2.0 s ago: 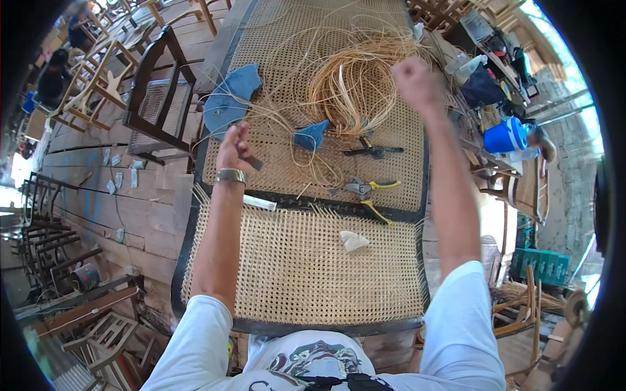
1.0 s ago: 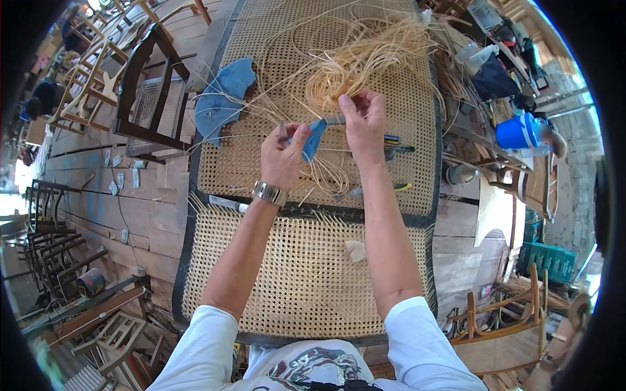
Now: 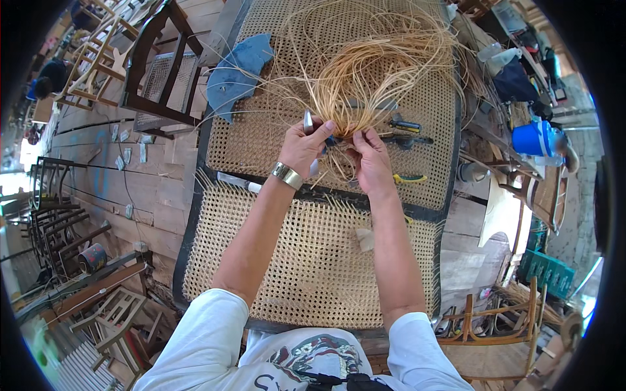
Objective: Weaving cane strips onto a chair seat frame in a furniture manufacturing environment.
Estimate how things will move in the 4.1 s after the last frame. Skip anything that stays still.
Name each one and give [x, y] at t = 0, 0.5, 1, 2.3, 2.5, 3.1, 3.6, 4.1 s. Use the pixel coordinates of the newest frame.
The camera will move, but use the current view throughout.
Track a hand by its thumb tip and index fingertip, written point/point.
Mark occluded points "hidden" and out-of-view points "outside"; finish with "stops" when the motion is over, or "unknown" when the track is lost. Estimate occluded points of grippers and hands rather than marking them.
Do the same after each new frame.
single cane strip: hidden hidden hidden hidden hidden hidden [356, 139] [362, 201]
small flat metal blade: [308, 125] [323, 139] [323, 143] [324, 146] [322, 144] [310, 147] [339, 177] [333, 132]
left hand: [333, 123]/[327, 126] [344, 135]/[341, 138] [344, 142]/[341, 145] [344, 145]/[343, 147] [341, 142]/[341, 142] [332, 138]/[325, 139] [346, 127]/[355, 145] [350, 106]/[351, 116]
right hand: [354, 132]/[349, 124] [349, 153]/[351, 151] [351, 128]/[356, 121] [339, 123]/[339, 129] [343, 126]/[344, 127] [348, 126]/[348, 126] [363, 140]/[367, 142] [372, 321]/[372, 321]

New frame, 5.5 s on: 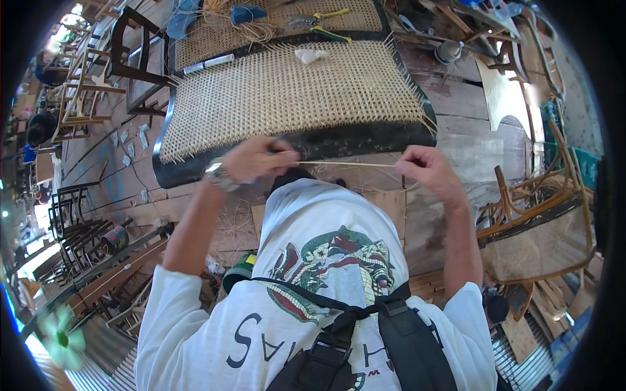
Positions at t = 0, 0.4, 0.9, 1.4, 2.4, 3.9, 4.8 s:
single cane strip: [347, 163] [316, 180] [299, 180] [360, 183] [353, 179] [314, 168] [226, 153]
small flat metal blade: [266, 164] [166, 176] [138, 162] [171, 166] [267, 179] [240, 153] [269, 171]
left hand: [294, 159]/[291, 165] [184, 185]/[177, 188] [166, 175]/[158, 176] [303, 178]/[299, 169] [284, 186]/[279, 184] [267, 165]/[263, 163] [291, 162]/[295, 159]
right hand: [401, 168]/[404, 172] [453, 185]/[456, 189] [477, 204]/[483, 208] [432, 185]/[432, 186] [438, 175]/[446, 173] [364, 203]/[354, 202] [302, 175]/[297, 177]

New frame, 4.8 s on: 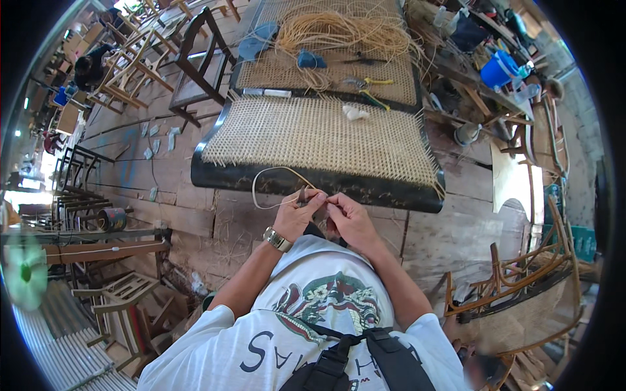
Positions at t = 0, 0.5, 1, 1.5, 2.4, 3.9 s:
single cane strip: [269, 170] [287, 179] [275, 174] [250, 174] [245, 208] [399, 218]
small flat metal blade: [300, 198] [263, 159] [256, 165] [239, 193] hidden [363, 200]
yellow-handled shears: [367, 86] [367, 86] [371, 88] [293, 162] [376, 86] [379, 89]
white wax lump: [354, 113] [354, 113] [354, 113] [354, 113] [354, 113] [409, 211]
left hand: [321, 195]/[324, 194] [284, 152]/[284, 158] [273, 156]/[274, 162] [255, 181]/[259, 187] [229, 200]/[229, 200] [389, 216]/[387, 212]
right hand: [328, 208]/[323, 210] [365, 106]/[383, 86] [371, 96]/[370, 77] [284, 150]/[285, 167] [369, 95]/[374, 80] [406, 214]/[408, 201]

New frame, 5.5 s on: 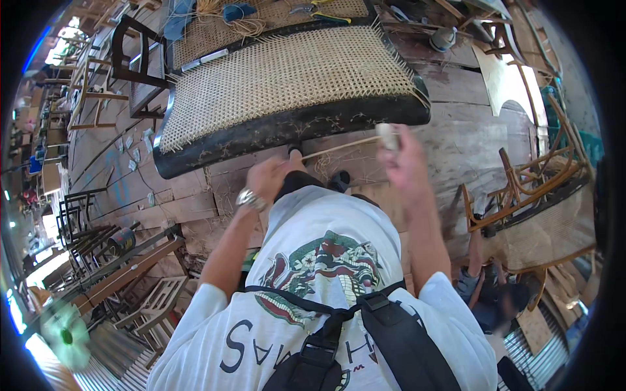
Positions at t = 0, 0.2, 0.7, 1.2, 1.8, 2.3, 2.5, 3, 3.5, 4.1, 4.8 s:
single cane strip: [338, 148] [377, 169] [369, 142] [364, 174] [410, 139] [258, 185] [242, 191] [419, 155] [242, 176] [242, 156] [238, 148]
small flat metal blade: hidden hidden hidden hidden [347, 158] [341, 164] [339, 166] [332, 173] hidden hidden [195, 168]
white wax lump: [387, 137] [432, 152] [360, 148] [406, 165] [376, 154] [509, 169] [471, 157] [373, 167] [471, 159] [289, 42] [309, 23]
left hand: [287, 171]/[285, 170] [215, 233]/[207, 235] [342, 156]/[341, 153] [235, 212]/[226, 216] [363, 163]/[355, 173] [240, 207]/[237, 208] [261, 197]/[259, 200] [350, 176]/[345, 180] [209, 214]/[209, 221] [222, 185]/[228, 186] [202, 147]/[206, 146]
right hand: [394, 127]/[384, 132] [441, 138]/[430, 141] [375, 132]/[360, 137] [420, 150]/[408, 153] [395, 141]/[379, 145] [518, 166]/[511, 160] [485, 150]/[475, 141] [383, 155]/[372, 158] [477, 153]/[473, 150] [280, 34]/[283, 39] [296, 143]/[300, 149]

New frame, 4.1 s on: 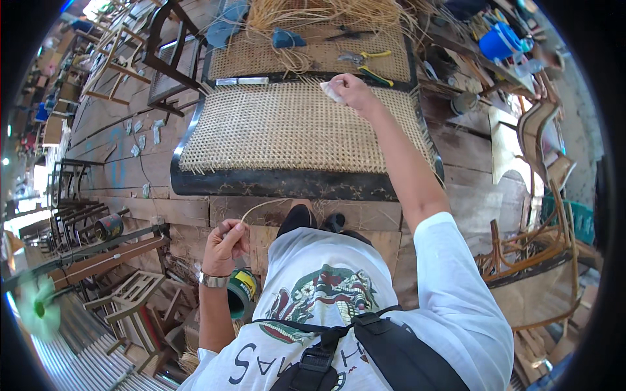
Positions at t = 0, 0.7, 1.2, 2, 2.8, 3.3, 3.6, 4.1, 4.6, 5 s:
single cane strip: [266, 203] [265, 195] [310, 204] [252, 136] [154, 163] [174, 153] [222, 184] [349, 183] [343, 188] [337, 186]
small flat metal blade: hidden [218, 203] [239, 191] [209, 190] [180, 217] [186, 196] [205, 170] [318, 189] [309, 194] [299, 200]
white wax lump: [332, 91] [354, 75] stops
white-handled knife: [242, 81] [242, 81] [242, 81] [242, 81] [242, 81] [240, 83] [287, 97] [363, 217] [346, 228] [332, 226]
left hand: [241, 227]/[247, 228] [229, 184]/[233, 184] [256, 175]/[260, 175] [204, 160]/[212, 157] [168, 198]/[172, 195] [183, 172]/[189, 172] [216, 160]/[222, 160] [337, 197]/[339, 201] [327, 202]/[331, 203] [315, 208]/[317, 209]
right hand: [327, 83]/[326, 87] [320, 205]/[321, 211] [361, 229]/[361, 233] [298, 140]/[299, 136] [314, 63]/[316, 60] [242, 94]/[244, 82] [290, 90]/[290, 95] [380, 197]/[358, 189] [351, 208]/[339, 197] [332, 214]/[321, 198]

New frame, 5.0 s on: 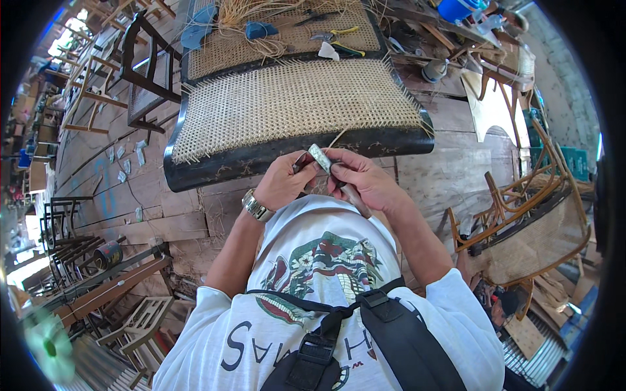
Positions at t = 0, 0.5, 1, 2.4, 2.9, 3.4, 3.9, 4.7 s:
single cane strip: [335, 141] [342, 151] [358, 181] [315, 167] [338, 145] [319, 149] [218, 139] [237, 144]
small flat metal blade: [300, 163] [299, 186] [285, 226] [258, 218] [306, 164] [303, 167] [267, 159] [206, 147]
white-handled knife: [339, 179] [350, 179] [404, 184] [375, 141] [374, 146] [318, 149] [211, 108] [236, 42]
left hand: [318, 167]/[320, 170] [309, 182]/[305, 182] [293, 222]/[296, 218] [278, 213]/[279, 213] [325, 167]/[325, 167] [307, 171]/[311, 168] [204, 155]/[206, 147] [216, 132]/[221, 136]
right hand: [336, 168]/[322, 156] [346, 167]/[336, 155] [403, 170]/[395, 158] [358, 124]/[356, 127] [364, 123]/[356, 132] [317, 139]/[321, 157] [227, 112]/[244, 136] [225, 113]/[221, 122]

